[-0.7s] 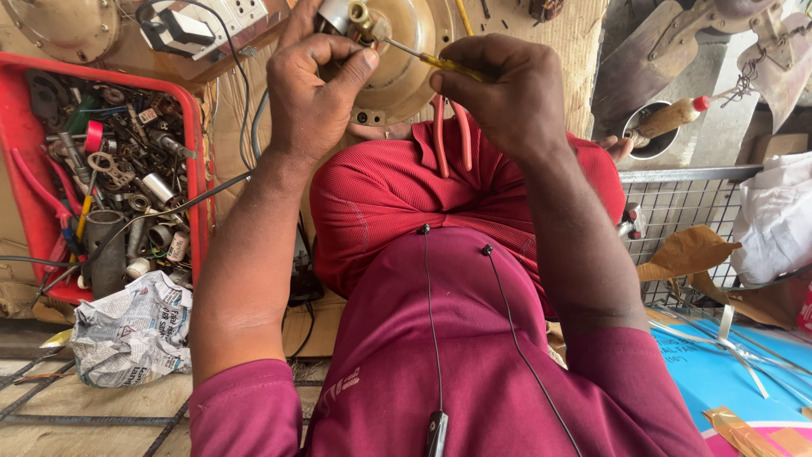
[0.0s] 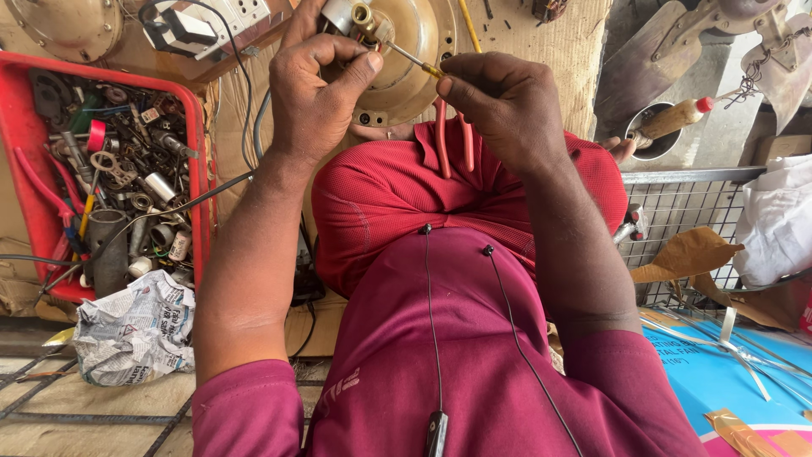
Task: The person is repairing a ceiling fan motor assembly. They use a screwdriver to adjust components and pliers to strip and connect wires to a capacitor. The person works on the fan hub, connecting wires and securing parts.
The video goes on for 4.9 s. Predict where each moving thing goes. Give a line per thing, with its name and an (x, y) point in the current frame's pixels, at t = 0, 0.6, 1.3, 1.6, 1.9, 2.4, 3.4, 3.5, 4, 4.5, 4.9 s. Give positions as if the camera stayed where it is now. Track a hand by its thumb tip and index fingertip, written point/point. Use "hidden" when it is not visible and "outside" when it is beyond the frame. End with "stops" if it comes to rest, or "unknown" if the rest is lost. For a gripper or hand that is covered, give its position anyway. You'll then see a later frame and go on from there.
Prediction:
yellow-handled screwdriver: (429, 69) (429, 73) (451, 63) (479, 69) (491, 68) (491, 65) (456, 59) (454, 52) (464, 64) (459, 59) (457, 63)
beige ceiling fan motor with capacitor: (393, 53) (393, 52) (402, 58) (414, 67) (441, 66) (452, 67) (424, 67) (424, 63) (413, 55) stops
left hand: (375, 61)/(367, 63) (375, 59)/(369, 59) (385, 61)/(379, 58) (409, 55)/(395, 63) (436, 47)/(424, 77) (442, 39)/(427, 62) (433, 63)/(426, 51) (430, 61)/(425, 46) (405, 54)/(399, 53) (391, 41)/(394, 52) (392, 38)/(393, 54)
right hand: (443, 85)/(447, 66) (438, 84)/(442, 68) (465, 72)/(461, 78) (498, 77)/(491, 85) (511, 76)/(505, 84) (507, 79)/(507, 64) (475, 59)/(455, 69) (459, 62)/(451, 59) (478, 76)/(471, 66) (474, 77)/(475, 57) (485, 62)/(465, 77)

